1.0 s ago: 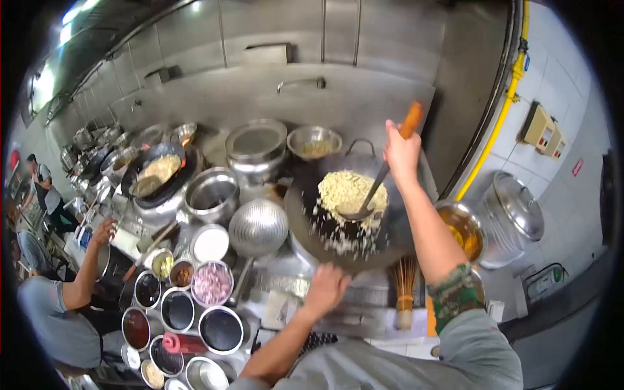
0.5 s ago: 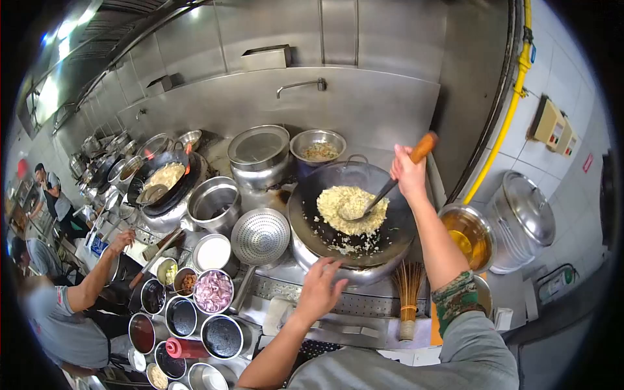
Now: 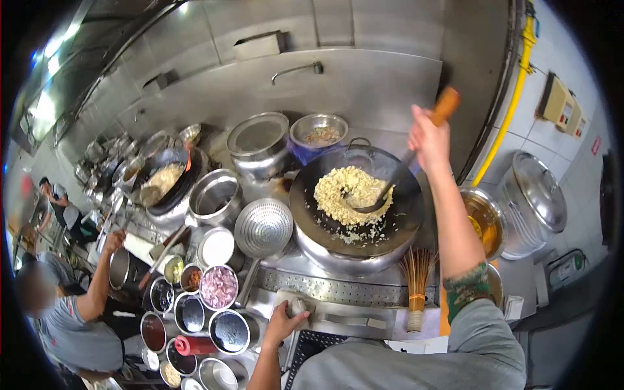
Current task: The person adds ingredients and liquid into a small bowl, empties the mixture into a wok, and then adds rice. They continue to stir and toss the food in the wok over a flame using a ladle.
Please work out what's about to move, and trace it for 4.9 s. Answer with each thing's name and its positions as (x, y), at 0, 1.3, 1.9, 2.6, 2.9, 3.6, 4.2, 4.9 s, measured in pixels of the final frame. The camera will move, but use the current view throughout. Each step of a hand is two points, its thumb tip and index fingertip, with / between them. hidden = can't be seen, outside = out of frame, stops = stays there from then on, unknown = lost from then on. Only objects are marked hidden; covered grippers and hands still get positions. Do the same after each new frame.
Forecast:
large black wok: (356, 201) (351, 206) (355, 212) (348, 224) (357, 208) (355, 199) (357, 211) (352, 218)
long steel ladle with wooden handle: (400, 172) (401, 233) (405, 229) (423, 251) (411, 235) (400, 221) (409, 230) (418, 220)
grey cloth rag: (292, 305) (340, 265) (352, 285) (343, 307) (347, 285) (344, 264) (349, 288) (342, 309)
left hand: (308, 314)/(286, 303) (336, 242)/(350, 250) (348, 270)/(356, 269) (339, 293)/(354, 289) (344, 268)/(351, 266) (341, 246)/(349, 247) (347, 275)/(352, 274) (342, 283)/(348, 280)
right hand: (417, 107)/(420, 120) (437, 278)/(429, 252) (445, 272)/(437, 251) (477, 292)/(471, 269) (446, 277)/(444, 254) (428, 254)/(424, 243) (454, 269)/(445, 246) (460, 265)/(456, 243)

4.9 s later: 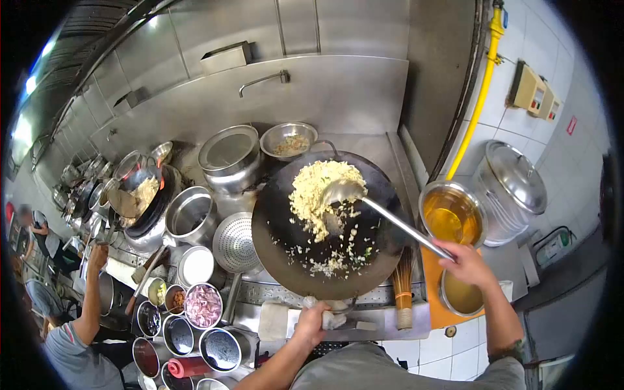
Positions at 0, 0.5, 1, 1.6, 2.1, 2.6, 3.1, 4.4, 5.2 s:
large black wok: (329, 224) (330, 206) (328, 221) (331, 212) (326, 210) (326, 226) (325, 227) (322, 241) (324, 234)
long steel ladle with wooden handle: (395, 219) (383, 220) (403, 253) (394, 227) (415, 202) (373, 253) (368, 256) (382, 275) (382, 275)
grey cloth rag: (330, 315) (328, 271) (330, 303) (335, 280) (329, 300) (324, 312) (324, 317) (335, 317) (317, 316)
left hand: (326, 289)/(332, 286) (325, 256)/(331, 254) (324, 282)/(331, 277) (330, 274)/(336, 273) (334, 291)/(325, 274) (321, 301)/(326, 294) (322, 306)/(329, 297) (336, 306)/(338, 296) (317, 303)/(325, 299)
right hand: (443, 259)/(436, 237) (407, 247)/(402, 237) (464, 263)/(449, 245) (441, 250)/(431, 232) (440, 256)/(437, 239) (411, 276)/(393, 277) (402, 284)/(388, 288) (310, 252)/(311, 252) outside

